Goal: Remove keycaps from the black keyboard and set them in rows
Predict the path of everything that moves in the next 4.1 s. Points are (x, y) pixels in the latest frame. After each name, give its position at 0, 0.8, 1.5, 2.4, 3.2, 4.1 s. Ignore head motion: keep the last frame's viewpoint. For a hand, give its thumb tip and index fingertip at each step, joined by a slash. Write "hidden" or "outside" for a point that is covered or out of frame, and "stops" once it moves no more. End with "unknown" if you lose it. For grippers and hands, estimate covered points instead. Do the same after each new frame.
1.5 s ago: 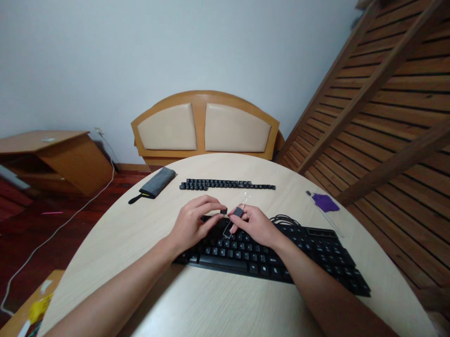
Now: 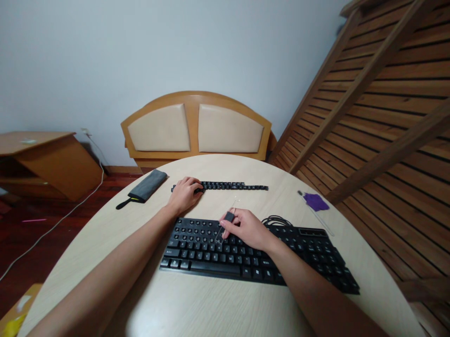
wire keycap puller with black handle: (229, 218) (227, 218) (214, 215) (206, 220) (210, 225) (207, 224)
black keyboard: (259, 254) (259, 254) (259, 254) (249, 255) stops
left hand: (202, 192)/(204, 190) (220, 219)/(228, 226) (212, 218)/(212, 223) (210, 225)/(208, 221) (213, 229)/(207, 233) (211, 227)/(202, 232)
right hand: (218, 223)/(220, 224) (219, 224)/(224, 233) (224, 223)/(224, 220) (220, 255)/(222, 230) (223, 246)/(219, 240) (218, 245)/(216, 241)

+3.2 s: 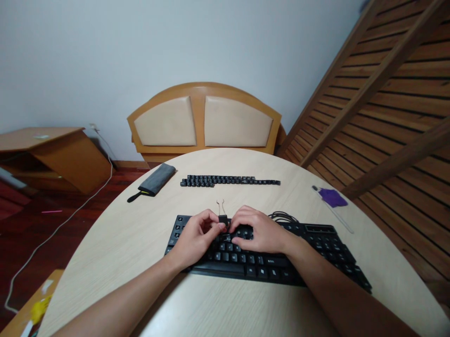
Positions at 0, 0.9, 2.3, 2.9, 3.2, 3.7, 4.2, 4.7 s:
wire keycap puller with black handle: (223, 220) (220, 219) (217, 215) stops
black keycap: hidden (225, 236) (226, 232) (231, 216) (224, 187) (219, 185) stops
left hand: (227, 224)/(219, 227) (224, 222)/(215, 227) (220, 220)/(214, 223) stops
right hand: (236, 241)/(232, 235) (231, 240)/(229, 236) (228, 236)/(222, 229) (233, 218)/(230, 214) (225, 189)/(222, 186) (222, 187)/(218, 183) stops

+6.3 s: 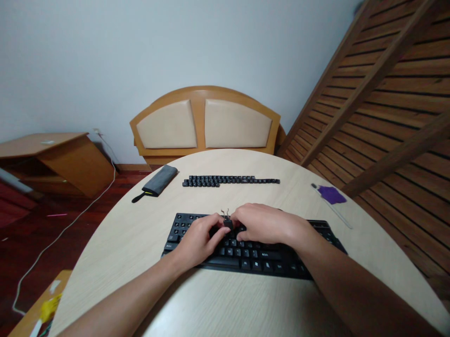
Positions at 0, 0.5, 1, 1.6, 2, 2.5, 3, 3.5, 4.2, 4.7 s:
wire keycap puller with black handle: (228, 223) (227, 220) (223, 216) (215, 207) (214, 206) (213, 206) (214, 207) stops
black keycap: hidden hidden hidden (226, 223) (225, 222) (224, 222) (225, 216) (224, 181) (224, 184) (222, 185)
left hand: (227, 229)/(224, 234) (226, 224)/(221, 231) (224, 220)/(222, 225) (219, 212)/(215, 217) (218, 210)/(214, 216) (217, 210)/(213, 216) (219, 211)/(214, 217) stops
right hand: (241, 237)/(233, 234) (237, 237)/(235, 232) (236, 237)/(232, 232) (230, 230)/(226, 220) (228, 230)/(223, 220) (225, 227)/(220, 222) (226, 217)/(224, 216) (227, 184)/(222, 181) stops

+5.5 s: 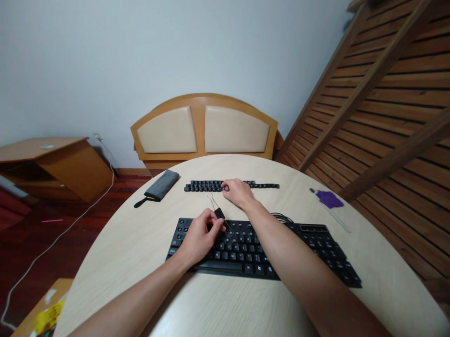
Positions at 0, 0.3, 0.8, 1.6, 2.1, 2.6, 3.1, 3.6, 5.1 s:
wire keycap puller with black handle: (219, 214) (221, 215) (223, 217) (229, 222) (231, 227) (233, 230) (226, 220) stops
black keycap: hidden hidden hidden hidden hidden hidden (237, 240) (238, 232) (236, 194)
left hand: (223, 219)/(219, 225) (224, 219)/(219, 226) (226, 221)/(223, 227) (229, 228)/(229, 234) (232, 232)/(231, 238) (233, 236)/(231, 242) (230, 225)/(225, 232) (228, 222)/(223, 229) (227, 222)/(224, 230)
right hand: (226, 191)/(222, 187) (226, 192)/(222, 186) (258, 232)/(250, 224) (251, 247)/(252, 237) (251, 248)/(252, 236) (249, 243)/(244, 233) (239, 243)/(237, 236) (240, 238)/(234, 232) (237, 195)/(234, 192)

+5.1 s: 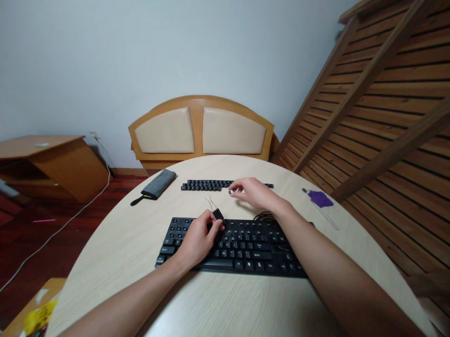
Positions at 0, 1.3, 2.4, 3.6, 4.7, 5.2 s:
wire keycap puller with black handle: (218, 215) (220, 217) (220, 217) (224, 220) (229, 227) (229, 228)
black keyboard: (250, 247) (250, 247) (250, 247) (240, 250) stops
left hand: (221, 219)/(218, 226) (223, 222)/(220, 228) (223, 223)/(219, 228) (225, 226)/(224, 234) (228, 233)/(226, 240) (228, 234)/(230, 238)
right hand: (232, 194)/(229, 191) (224, 191)/(222, 187) (227, 191)/(223, 185) (241, 228)/(236, 227) (239, 238)/(235, 238) (239, 240)/(233, 236)

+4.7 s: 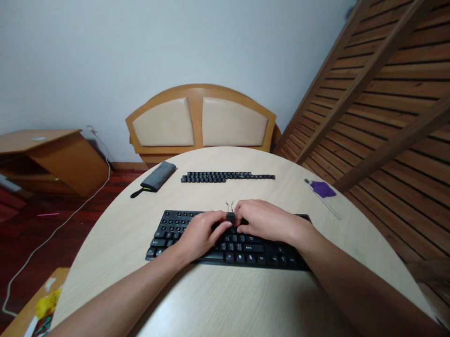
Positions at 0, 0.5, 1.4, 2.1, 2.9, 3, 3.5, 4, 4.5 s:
wire keycap puller with black handle: (231, 217) (230, 218) (229, 215) (220, 205) (214, 202) (214, 201) (211, 200) (211, 201) (215, 203)
black keycap: hidden hidden hidden (228, 221) (224, 217) (224, 216) (223, 218) (232, 192) (228, 178)
left hand: (229, 223)/(228, 230) (230, 225)/(231, 228) (228, 220)/(228, 227) (223, 210)/(220, 218) (219, 207)/(216, 214) (219, 207)/(216, 213) (218, 204)/(214, 211) (218, 205)/(214, 212) (220, 207)/(216, 215)
right hand: (241, 228)/(236, 229) (240, 230)/(235, 226) (232, 235)/(233, 226) (231, 224)/(227, 221) (226, 220)/(226, 215) (225, 219)/(226, 215) (225, 221)/(220, 217) (232, 194)/(227, 190) (228, 178)/(227, 176)

